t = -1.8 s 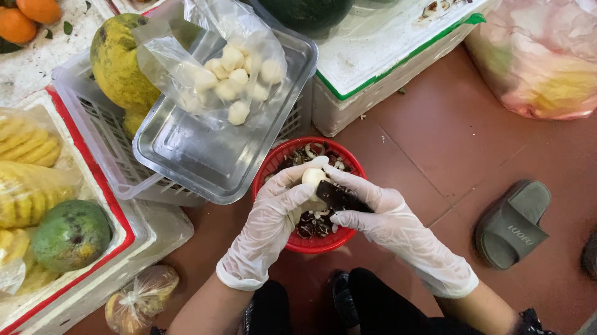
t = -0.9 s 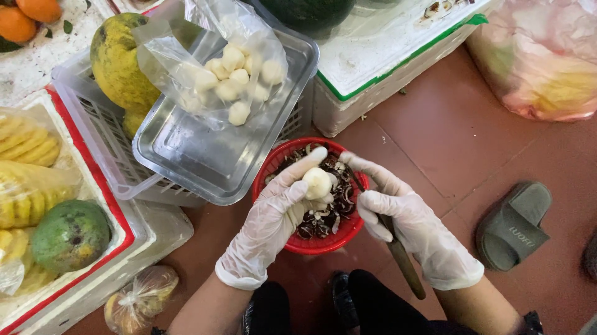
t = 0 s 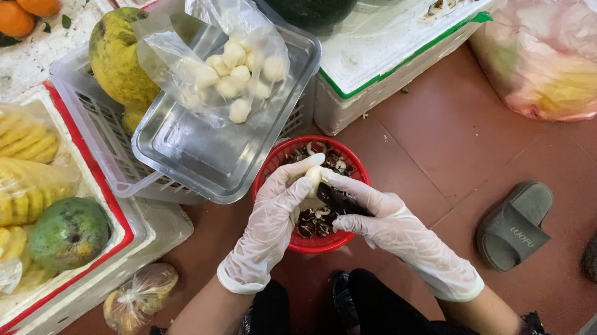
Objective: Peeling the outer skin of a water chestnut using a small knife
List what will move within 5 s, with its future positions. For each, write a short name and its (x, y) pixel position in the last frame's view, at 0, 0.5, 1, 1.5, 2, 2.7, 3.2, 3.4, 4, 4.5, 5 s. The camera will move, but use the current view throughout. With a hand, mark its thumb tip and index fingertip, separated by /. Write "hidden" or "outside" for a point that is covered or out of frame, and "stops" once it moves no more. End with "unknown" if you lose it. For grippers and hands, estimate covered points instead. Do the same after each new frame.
small knife with dark blade and wooden handle: (371, 220) (372, 217) (390, 229) (375, 216) (374, 222) (385, 230) (396, 225) (384, 231) (386, 234) stops
peeled white water chestnut: (313, 178) (317, 179) (319, 179) (318, 182) (315, 178) (320, 182) (314, 183) (312, 169) (273, 125) (243, 90) (243, 90)
left hand: (313, 176)/(316, 156) (318, 179)/(318, 163) (309, 175)/(317, 157) (311, 177)/(319, 159) (309, 177)/(314, 156) (318, 178)/(320, 159) (304, 173)/(317, 160) (296, 162)/(308, 145) (235, 30)/(245, 58) (289, 169)/(285, 192) (280, 219)/(284, 219)
right hand: (330, 223)/(327, 169) (333, 217)/(329, 178) (354, 205)/(355, 155) (342, 213)/(342, 165) (343, 217)/(341, 171) (343, 208)/(337, 167) (370, 182)/(361, 150) (353, 193)/(348, 168) (351, 199)/(341, 168) (363, 192)/(348, 167) (359, 192)/(349, 184)

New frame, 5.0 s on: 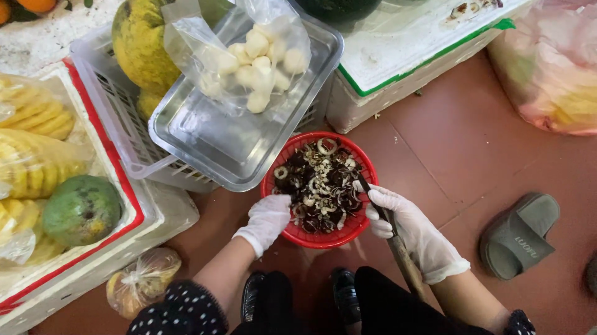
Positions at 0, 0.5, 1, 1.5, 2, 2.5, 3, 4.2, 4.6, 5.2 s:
small knife with dark blade and wooden handle: (393, 237) (400, 236) (395, 238) (402, 238) (413, 233) (404, 242) (384, 242) (380, 237) (382, 231) (389, 245)
dark-skinned water chestnut: hidden hidden hidden hidden (335, 190) (323, 197) (320, 199) (327, 204) (329, 203) (332, 202)
left hand: (286, 213)/(289, 214) (297, 194)/(289, 195) (299, 197)/(299, 185) (340, 208)/(337, 194) (340, 202)/(332, 179) (337, 216)/(324, 172) (323, 217)/(319, 179) (334, 221)/(333, 179) stops
right hand: (370, 191)/(359, 183) (380, 191)/(368, 185) (377, 196)/(364, 182) (383, 190)/(373, 174) (401, 191)/(386, 171) (381, 210)/(368, 165) (358, 246)/(336, 191) (354, 250)/(341, 199) (349, 242)/(339, 197) (364, 223)/(345, 198)

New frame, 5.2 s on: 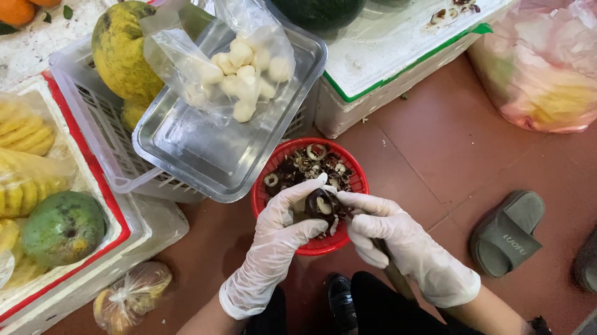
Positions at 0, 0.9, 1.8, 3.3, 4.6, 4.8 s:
small knife with dark blade and wooden handle: (378, 245) (369, 230) (370, 228) (366, 231) (374, 225) (375, 228)
dark-skinned water chestnut: (320, 204) (313, 195) (317, 200) (310, 190) (317, 199) (317, 196)
left hand: (325, 225)/(317, 183) (314, 212)/(310, 177) (318, 221)/(312, 185) (316, 211)/(301, 175) (313, 215)/(321, 182) (314, 215)/(320, 176)
right hand: (353, 224)/(333, 200) (337, 241)/(325, 194) (340, 236)/(328, 193) (332, 239)/(323, 183) (342, 235)/(331, 195) (343, 235)/(331, 184)

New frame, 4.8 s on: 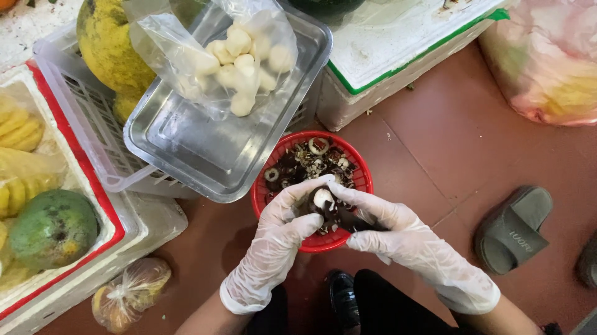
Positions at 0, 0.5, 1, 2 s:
left hand: (320, 220)/(326, 179) (318, 221)/(323, 180) (308, 211)/(332, 186) (314, 207)/(332, 187)

